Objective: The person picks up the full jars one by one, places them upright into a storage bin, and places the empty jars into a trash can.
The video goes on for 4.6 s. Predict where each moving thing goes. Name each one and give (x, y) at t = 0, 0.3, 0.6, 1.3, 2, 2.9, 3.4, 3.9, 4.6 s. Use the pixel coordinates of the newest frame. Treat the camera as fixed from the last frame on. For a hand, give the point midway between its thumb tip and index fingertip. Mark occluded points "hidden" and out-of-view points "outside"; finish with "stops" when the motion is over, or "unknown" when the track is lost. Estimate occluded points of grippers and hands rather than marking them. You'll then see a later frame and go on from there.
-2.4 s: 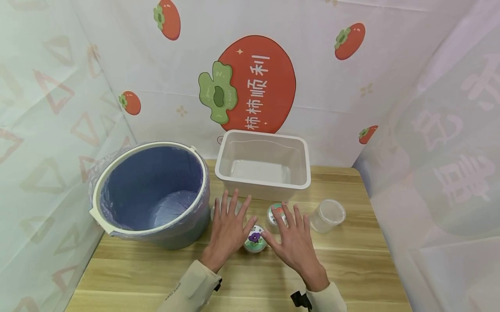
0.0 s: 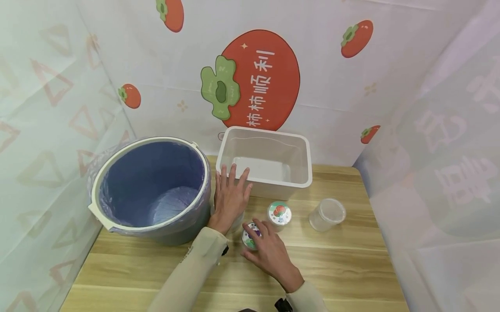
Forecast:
jar with purple grape label: (252, 237) (252, 236) (254, 237) (270, 230) (286, 202) (291, 173) (289, 165) (284, 162) (280, 164)
right hand: (243, 241) (244, 240) (246, 241) (262, 231) (276, 200) (284, 169) (281, 161) (279, 158) (276, 163)

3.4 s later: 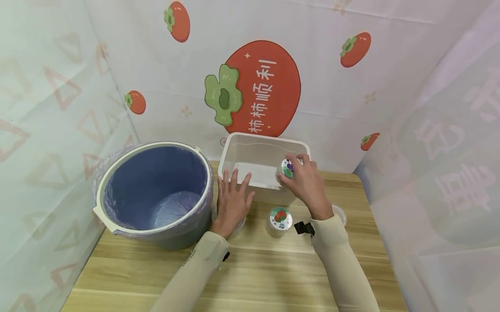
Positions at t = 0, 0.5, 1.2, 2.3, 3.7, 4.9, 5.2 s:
jar with purple grape label: (290, 170) (285, 167) (281, 169) (278, 173) (275, 180) stops
right hand: (282, 166) (280, 163) (277, 168) (276, 174) (275, 173) (280, 174) (285, 178)

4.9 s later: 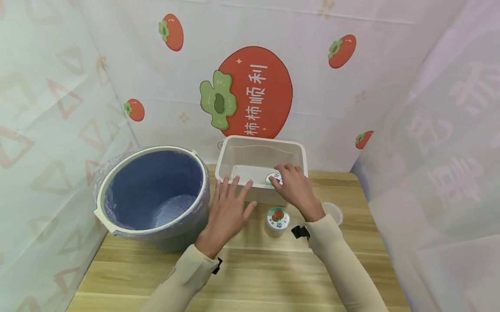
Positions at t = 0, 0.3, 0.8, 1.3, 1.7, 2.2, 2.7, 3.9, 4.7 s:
clear plastic jar: (333, 214) (333, 214) (333, 214) (333, 214) (333, 214) (311, 216) (309, 216) (279, 191) (241, 172)
left hand: (253, 193) (247, 196) (199, 195) (128, 195) (112, 186) (122, 189) (126, 191) stops
right hand: (274, 174) (278, 177) (293, 184) (314, 190) (317, 198) (314, 207) (317, 208) (290, 185) (241, 164)

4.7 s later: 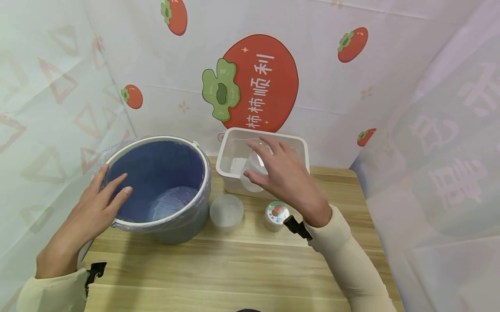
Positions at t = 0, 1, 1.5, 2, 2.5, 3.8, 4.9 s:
clear plastic jar: (257, 169) (199, 152) (161, 170) (168, 182) (170, 185) (162, 207) (162, 207)
right hand: (247, 159) (181, 141) (142, 171) (152, 187) (158, 190) (198, 193) (254, 210)

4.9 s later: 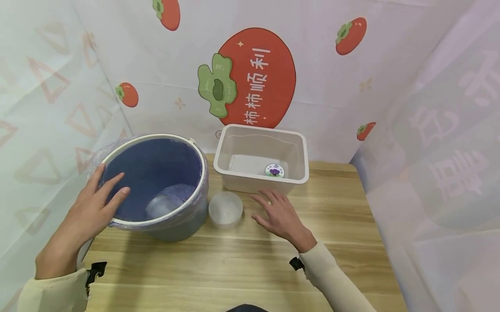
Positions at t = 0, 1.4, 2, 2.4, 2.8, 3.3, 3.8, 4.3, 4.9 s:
jar with red fruit label: hidden (267, 207) (258, 195) (247, 179) (235, 164) (213, 152) (179, 154) (162, 164) (160, 176)
right hand: (252, 207) (255, 207) (243, 196) (230, 178) (216, 161) (191, 144) (157, 151) (142, 162) (142, 177)

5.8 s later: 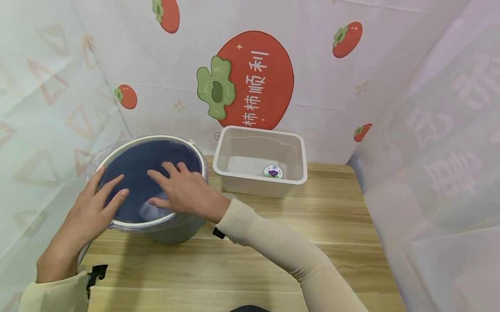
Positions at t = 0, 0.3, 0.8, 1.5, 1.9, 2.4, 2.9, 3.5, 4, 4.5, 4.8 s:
jar with red fruit label: (167, 189) (172, 190) (181, 192) stops
right hand: (147, 188) (150, 187) (170, 189) (208, 197) (214, 204) (214, 209) (215, 213) (215, 215) (215, 214) (217, 214) (220, 215)

